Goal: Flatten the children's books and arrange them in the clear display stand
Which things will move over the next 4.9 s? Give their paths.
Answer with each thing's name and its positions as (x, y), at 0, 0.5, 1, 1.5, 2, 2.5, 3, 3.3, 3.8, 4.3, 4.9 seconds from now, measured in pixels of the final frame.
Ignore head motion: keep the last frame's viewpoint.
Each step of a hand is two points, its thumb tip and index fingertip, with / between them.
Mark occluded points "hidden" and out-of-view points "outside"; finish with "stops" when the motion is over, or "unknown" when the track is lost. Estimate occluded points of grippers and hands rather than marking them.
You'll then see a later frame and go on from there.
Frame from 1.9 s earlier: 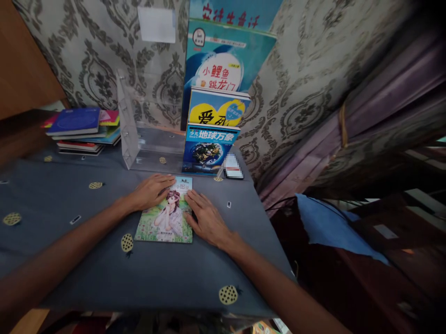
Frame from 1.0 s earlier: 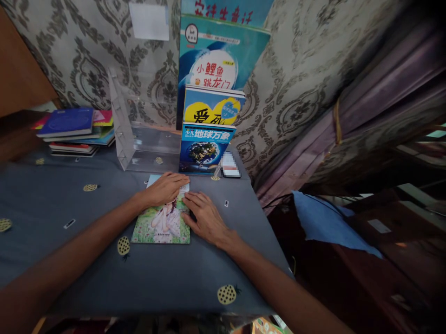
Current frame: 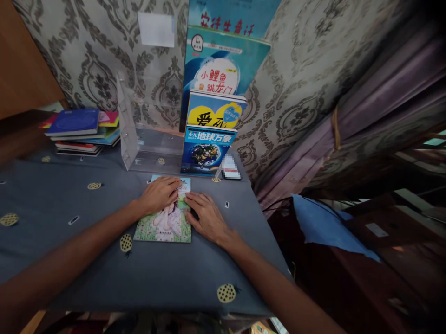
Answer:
paperback with girl on cover and green back: (166, 211) (166, 211) (166, 211) (166, 211) (166, 208) (168, 204) (181, 180) (175, 187) (170, 219) stops
left hand: (178, 191)/(183, 187) (175, 202)/(186, 198) (173, 230)/(188, 223) (167, 248)/(181, 239) (152, 195)/(153, 182) (157, 190)/(163, 186) (153, 184)/(159, 180) (151, 181)/(161, 187) (163, 200)/(162, 197) (157, 199)/(161, 190) (157, 200)/(161, 190)
right hand: (186, 212)/(180, 200) (186, 207)/(180, 200) (191, 230)/(181, 219) (192, 247)/(181, 237) (184, 213)/(179, 203) (189, 204)/(191, 188) (199, 191)/(195, 187) (198, 198)/(190, 195) (189, 209)/(189, 204) (186, 207)/(181, 203) (189, 200)/(185, 187)

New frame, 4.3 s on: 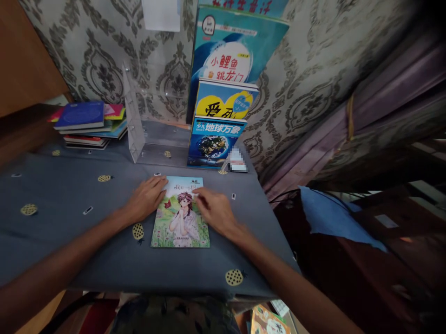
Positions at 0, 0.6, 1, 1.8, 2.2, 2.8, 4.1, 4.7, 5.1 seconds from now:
paperback with girl on cover and green back: (182, 211) (183, 210) (183, 210) (183, 210) (183, 210) (183, 210) (186, 200) (201, 188) (198, 187)
left hand: (165, 190)/(169, 182) (165, 191)/(169, 182) (166, 192)/(172, 181) (194, 233)/(209, 226) (180, 212)/(194, 206) (174, 204)/(183, 192) (174, 177)/(173, 177) (186, 183)/(182, 189) (184, 187)/(179, 187)
right hand: (194, 198)/(189, 194) (196, 191)/(192, 179) (199, 190)/(192, 180) (199, 191)/(193, 180) (196, 199)/(192, 183) (196, 252)/(182, 230) (202, 197)/(204, 180) (209, 193)/(221, 170) (207, 197)/(223, 170)

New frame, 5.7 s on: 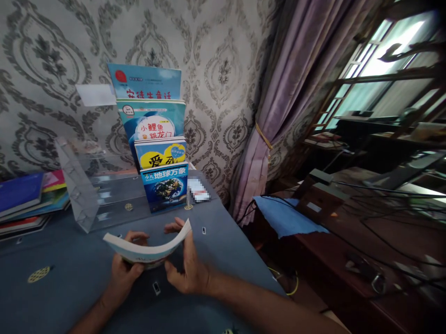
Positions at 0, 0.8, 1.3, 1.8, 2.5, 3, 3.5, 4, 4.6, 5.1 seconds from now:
paperback with girl on cover and green back: (149, 251) (143, 268) (145, 249) (156, 234) (167, 177) (167, 189) stops
left hand: (145, 254)/(146, 240) (145, 247)/(137, 227) (143, 242)/(129, 224) (149, 230)/(135, 210) (145, 186)/(145, 183) (146, 192)/(146, 196) stops
right hand: (165, 266)/(175, 221) (166, 261)/(168, 227) (175, 240)/(172, 223) (179, 224)/(182, 204) (186, 179)/(183, 178) (185, 185)/(183, 182) stops

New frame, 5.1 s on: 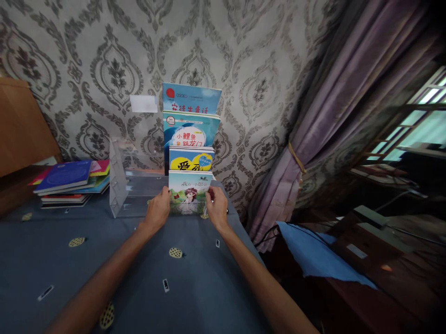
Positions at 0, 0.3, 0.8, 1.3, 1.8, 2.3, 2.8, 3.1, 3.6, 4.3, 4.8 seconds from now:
dark blue booklet with white circle: (66, 175) (66, 175) (66, 175) (66, 175) (66, 175) (66, 175) (65, 173) (66, 173) (56, 190) (68, 240) (77, 260)
left hand: (168, 194)/(170, 197) (170, 195)/(170, 197) (170, 196)/(169, 197) (171, 197)/(168, 197) (171, 199)/(168, 197) (143, 220)/(148, 210) (76, 187)/(70, 174) (73, 188)/(72, 176) (63, 205)/(73, 203) (64, 229)/(56, 221) (80, 245)/(78, 229)
right hand: (207, 193)/(204, 191) (207, 193)/(204, 190) (207, 193)/(205, 188) (207, 193)/(205, 188) (209, 198)/(207, 190) (202, 226)/(200, 217) (195, 230)/(190, 230) stops

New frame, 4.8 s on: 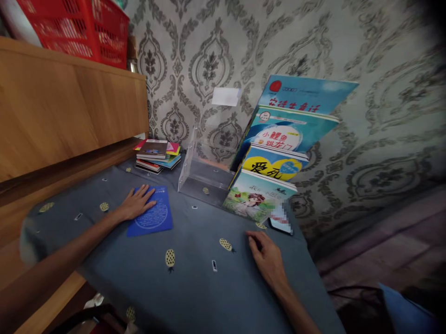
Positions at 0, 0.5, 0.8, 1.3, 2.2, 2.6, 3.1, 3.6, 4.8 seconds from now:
dark blue booklet with white circle: (151, 211) (180, 237) (215, 259) (230, 266) (229, 264) (231, 261) stops
left hand: (155, 202)/(154, 190) (186, 228)/(188, 210) (221, 248)/(221, 225) (230, 248)/(231, 237) (217, 232)/(217, 223) (222, 236)/(233, 231) (238, 243)/(245, 238) (234, 240)/(245, 240) (226, 297)/(258, 321)
right hand: (250, 237)/(244, 235) (250, 238)/(243, 235) (250, 238)/(242, 235) (233, 245)/(223, 224) (241, 243)/(236, 231) (243, 243)/(239, 226) (256, 246)/(244, 223) (254, 242)/(243, 226) (253, 240)/(245, 227)

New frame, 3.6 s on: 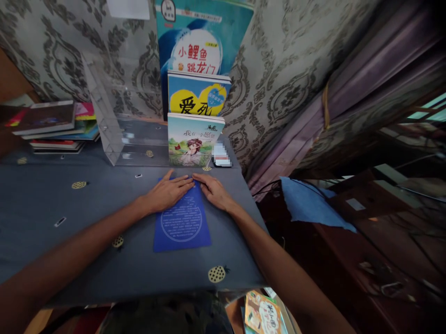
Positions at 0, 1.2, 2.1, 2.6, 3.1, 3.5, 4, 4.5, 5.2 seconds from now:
left hand: (184, 191)/(195, 186) (182, 239)/(208, 242) (149, 185)/(165, 182) (151, 184)/(165, 182) (151, 185)/(165, 182) (153, 185)/(164, 181) (175, 186)/(183, 182) (194, 232)/(210, 231) (165, 249)/(178, 217)
right hand: (201, 185)/(191, 175) (200, 183)/(192, 175) (157, 212)/(147, 204) (153, 274)/(141, 250) (180, 282)/(167, 253) (208, 274)/(189, 253) (207, 274)/(192, 253) (206, 272)/(193, 254) (191, 222)/(184, 205)

